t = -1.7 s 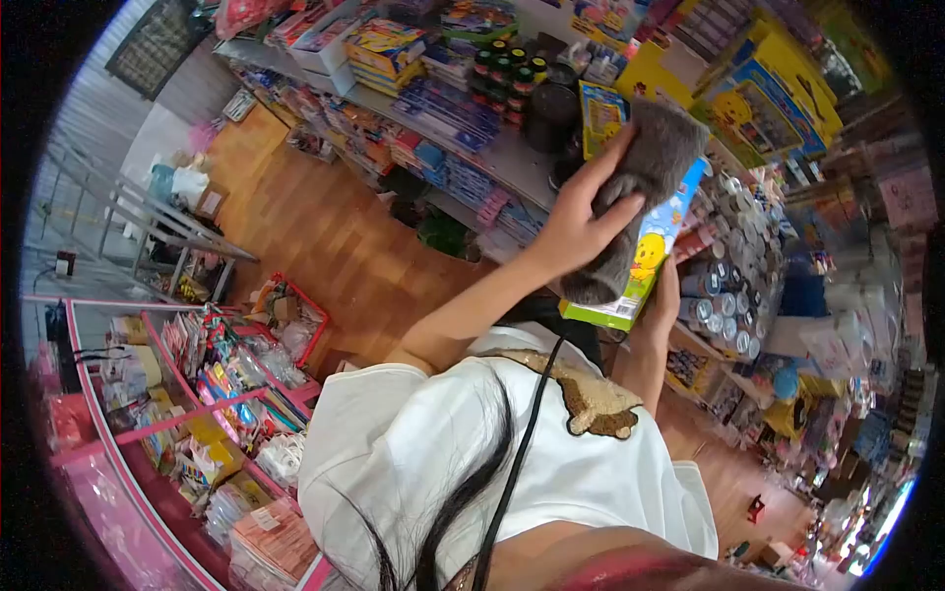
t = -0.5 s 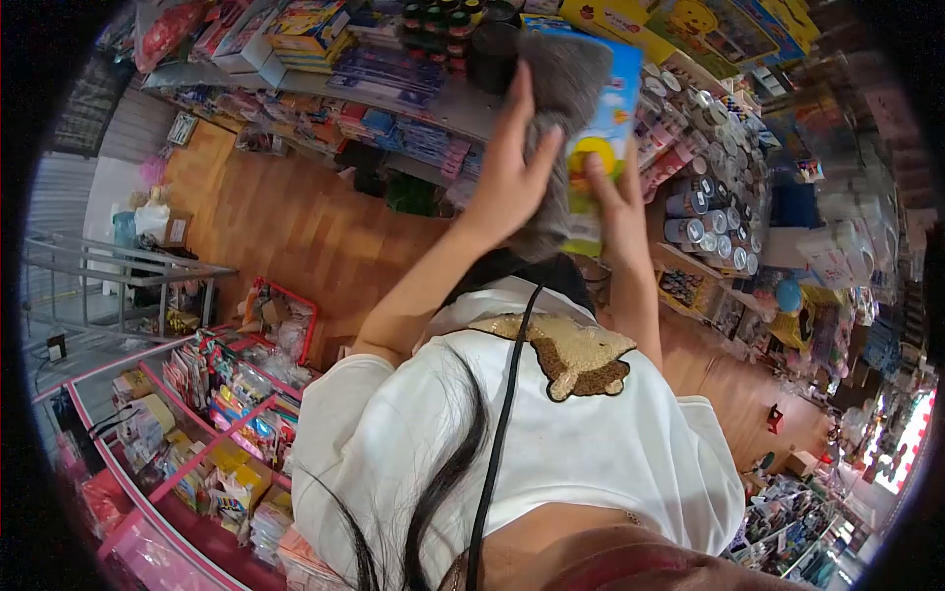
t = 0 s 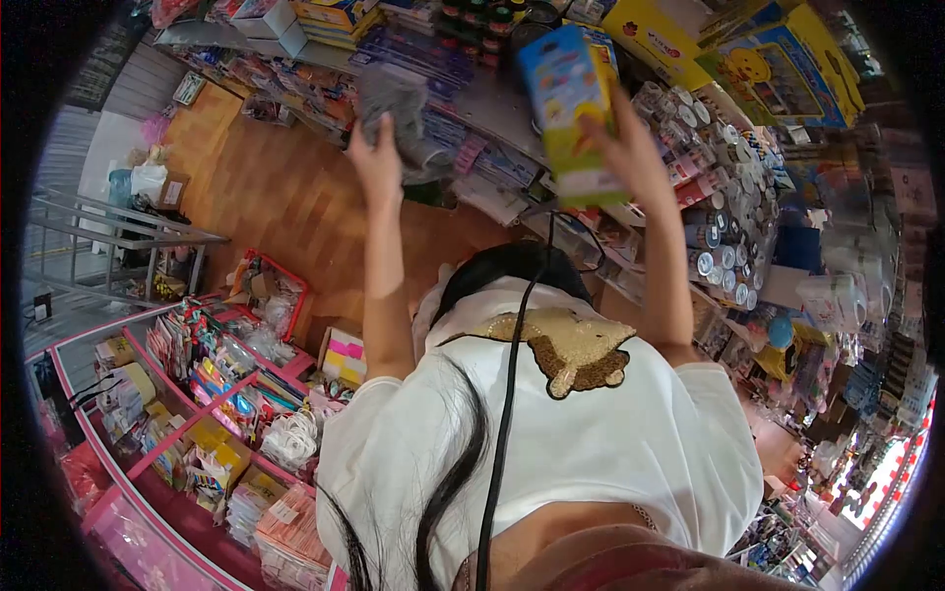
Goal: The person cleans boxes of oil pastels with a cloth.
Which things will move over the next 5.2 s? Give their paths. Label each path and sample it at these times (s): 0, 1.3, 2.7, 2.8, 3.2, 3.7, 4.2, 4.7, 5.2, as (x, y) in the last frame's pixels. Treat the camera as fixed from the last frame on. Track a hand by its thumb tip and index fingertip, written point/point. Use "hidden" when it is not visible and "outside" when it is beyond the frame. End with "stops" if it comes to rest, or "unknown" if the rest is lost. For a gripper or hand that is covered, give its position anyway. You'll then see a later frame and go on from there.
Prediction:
grey cleaning cloth: (399, 118) (710, 279) (718, 331) (716, 331) (715, 339) (739, 336) (674, 193) (554, 151) (520, 144)
small oil pastel box with chick picture: (573, 115) (640, 80) stops
large oil pastel box with chick picture: (768, 80) (793, 90) (810, 137) (804, 137) (803, 149) (812, 128) (693, 120) (586, 102) (525, 116)
left hand: (387, 112)/(379, 110) (746, 87)/(726, 39) (790, 132)/(779, 112) (783, 131)/(773, 111) (775, 155)/(773, 134) (753, 135)/(759, 110) (581, 147)/(623, 134) (492, 125)/(535, 99) (463, 122)/(481, 97)
right hand: (587, 118)/(607, 82) (732, 287)/(752, 280) (753, 358)/(750, 337) (751, 360)/(745, 340) (748, 368)/(745, 353) (769, 371)/(765, 352) (654, 198)/(694, 140) (538, 162)/(548, 94) (511, 148)/(523, 83)

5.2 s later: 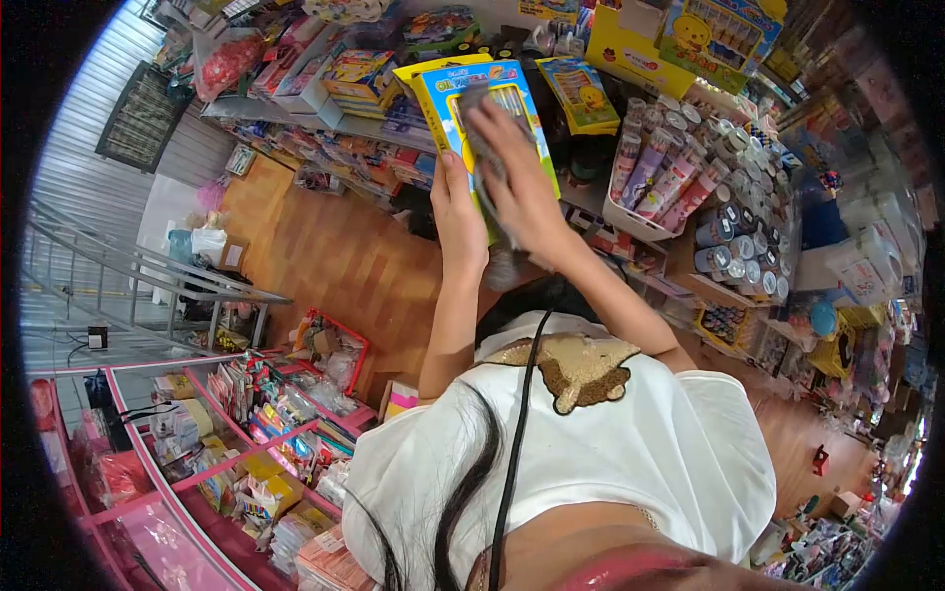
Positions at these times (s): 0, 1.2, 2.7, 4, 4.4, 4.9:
grey cleaning cloth: (487, 163) (442, 187) (531, 128) (520, 181) (497, 157) (500, 197)
large oil pastel box with chick picture: (484, 140) (468, 137) (464, 151) (467, 161) (480, 167) (489, 120)
left hand: (442, 154)/(461, 136) (393, 161)/(417, 133) (442, 183)/(430, 151) (477, 161)/(488, 145) (502, 173)/(508, 154) (522, 181)/(526, 161)
right hand: (484, 167)/(476, 116) (446, 191)/(411, 150) (517, 48)/(505, 15) (517, 121)/(523, 75) (488, 112)/(478, 58) (496, 166)/(492, 107)

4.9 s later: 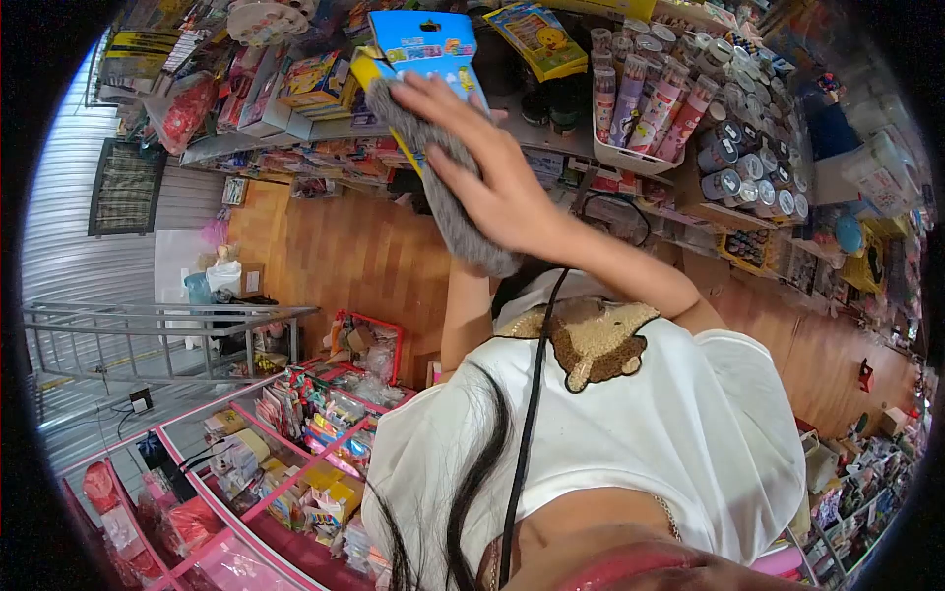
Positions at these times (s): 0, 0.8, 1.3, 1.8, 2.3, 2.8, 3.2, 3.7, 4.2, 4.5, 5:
grey cleaning cloth: (443, 185) (531, 181) (690, 206) (693, 285) hidden hidden hidden hidden hidden hidden hidden
large oil pastel box with chick picture: (431, 96) (484, 74) (529, 31) hidden hidden hidden hidden hidden hidden hidden hidden
left hand: (483, 150)/(485, 126) (460, 86)/(487, 89) (507, 37)/(481, 57) (512, 130)/(513, 131) (554, 250)/(550, 246) (556, 258)/(544, 218) (553, 273)/(543, 209) (545, 289)/(544, 245) (561, 307)/(571, 255) (562, 305)/(570, 286) (561, 306)/(572, 296)
right hand: (431, 152)/(404, 92) (553, 131)/(536, 126) (722, 190)/(705, 170) (708, 234)/(691, 252) (641, 239)/(639, 247) (631, 226)/(606, 224) (639, 253)/(609, 211) (618, 276)/(610, 229) (615, 301)/(615, 238) (608, 303)/(608, 240) (617, 309)/(611, 242)

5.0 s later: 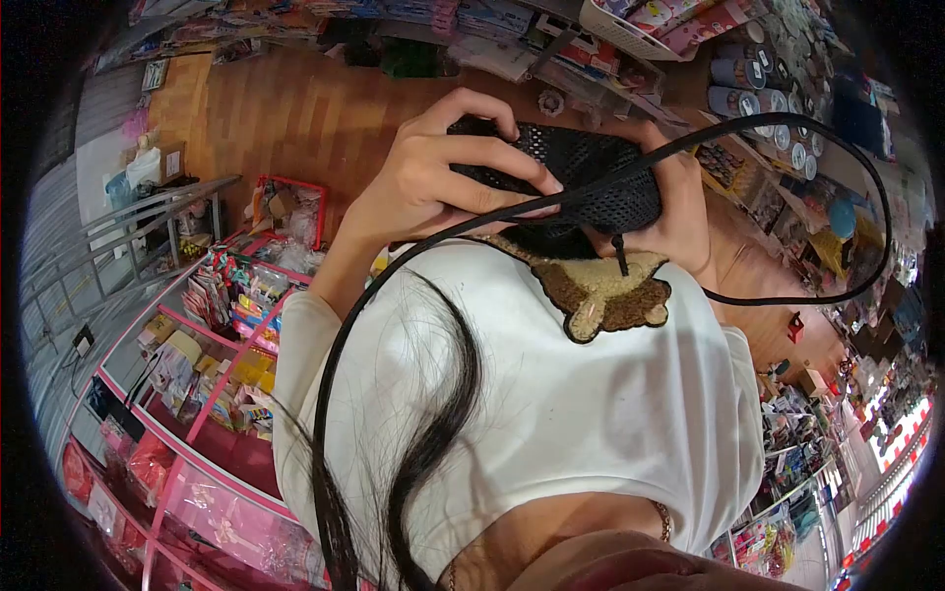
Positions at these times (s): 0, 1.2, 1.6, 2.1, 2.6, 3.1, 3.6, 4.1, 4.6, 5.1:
grey cleaning cloth: hidden hidden hidden hidden hidden hidden hidden (688, 205) (772, 229) (783, 229)
left hand: (518, 210)/(537, 199) (522, 231)/(552, 217) (516, 235)/(553, 218) (532, 232)/(570, 216) (560, 156)/(569, 121) (528, 90)/(531, 101) outside unknown
right hand: (595, 223)/(606, 131) (641, 242)/(614, 204) (642, 245)/(616, 207) (665, 250)/(636, 203) (631, 182)/(624, 116) (604, 137)/(603, 119) (615, 147)/(611, 136) (714, 182)/(697, 177) (836, 249)/(822, 201) (837, 239)/(843, 213)

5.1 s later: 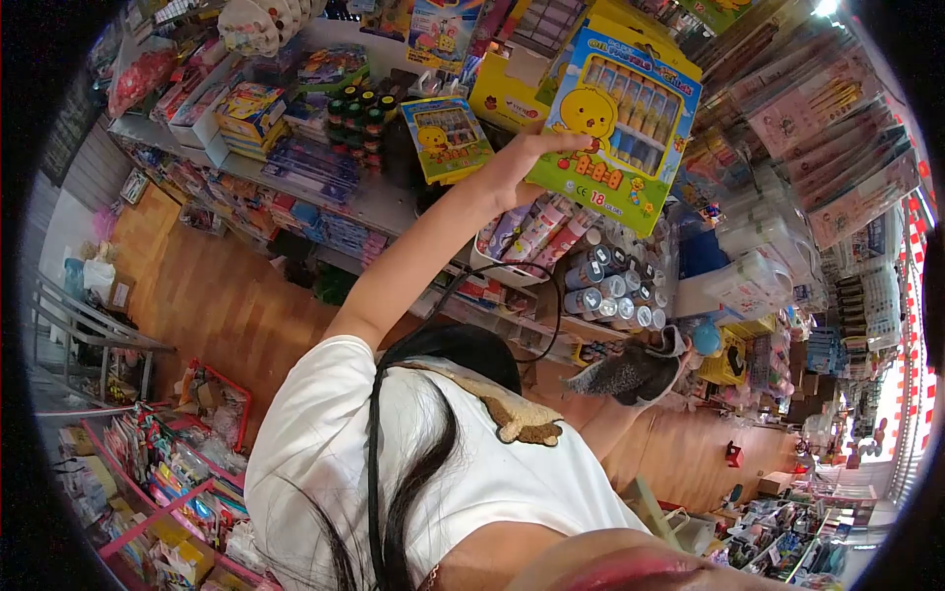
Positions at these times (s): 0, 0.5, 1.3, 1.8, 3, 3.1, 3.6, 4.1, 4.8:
grey cleaning cloth: (632, 371) (625, 362) (598, 161) (645, 153) (590, 155) (580, 159) (589, 164) (617, 195) (616, 193)
large oil pastel box with chick picture: (617, 126) (613, 143) (612, 155) (608, 156) (601, 154) (602, 158) (596, 166) (563, 139) (557, 124)
left hand: (585, 134)/(591, 129) (573, 178)/(574, 149) (543, 145)/(574, 148) (566, 157)/(579, 157) (534, 138)/(571, 147) (530, 138)/(573, 138) (539, 138)/(578, 126) (573, 153)/(571, 168) (560, 137)/(566, 140)
right hand: (679, 352)/(677, 332) (673, 351)/(667, 332) (594, 173)/(596, 134) (660, 120)/(651, 84) (619, 104)/(625, 53) (592, 137)/(594, 87) (615, 115)/(634, 67) (646, 147)/(676, 118) (636, 163)/(679, 141)

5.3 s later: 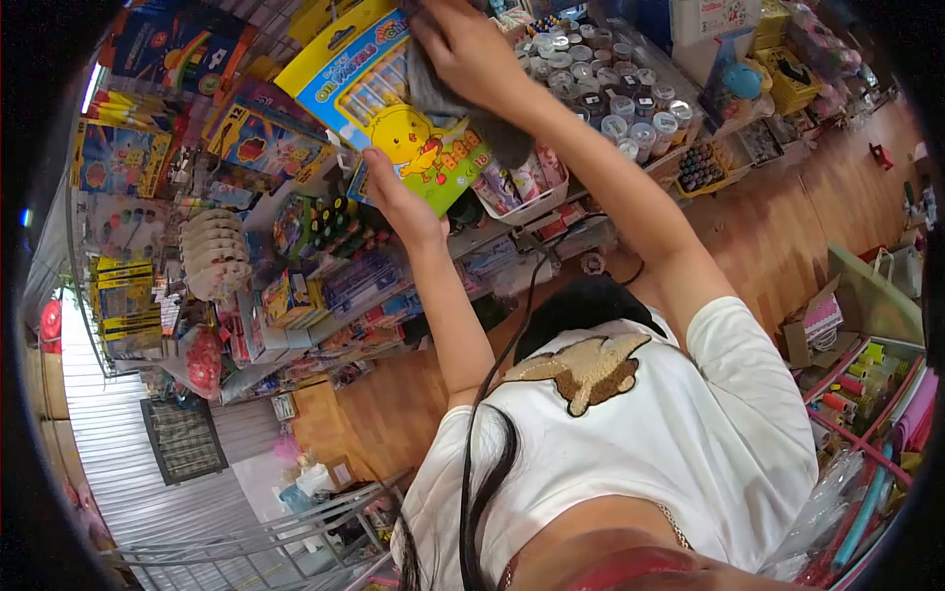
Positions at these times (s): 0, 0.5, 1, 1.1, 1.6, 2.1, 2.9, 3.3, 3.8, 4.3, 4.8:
grey cleaning cloth: (461, 96) (503, 143) (523, 136) (527, 140) (528, 102) (525, 109) (552, 109) (467, 28) (546, 169) (546, 148) (548, 180)
large oil pastel box with chick picture: (391, 106) (387, 107) (403, 95) (420, 95) (425, 64) (425, 70) (412, 110) (409, 99) (409, 100) (417, 110) (400, 114)
left hand: (361, 154)/(387, 127) (347, 152)/(380, 122) (356, 152)/(382, 119) (376, 149)/(403, 117) (416, 121)/(427, 104) (418, 124)/(431, 101) (384, 155)/(389, 141) (431, 136)/(399, 130) (411, 135)/(392, 133) (369, 186)/(378, 154) (409, 178)/(451, 133)
right hand: (416, 19)/outside (468, 87)/(467, 40) (511, 97)/(509, 58) (544, 106)/(559, 83) (563, 55)/(555, 48) (556, 57)/(538, 63) (551, 117)/(537, 109) (424, 34)/(423, 1) (519, 156)/(506, 135) (443, 104)/(445, 97) (439, 109)/(446, 109)

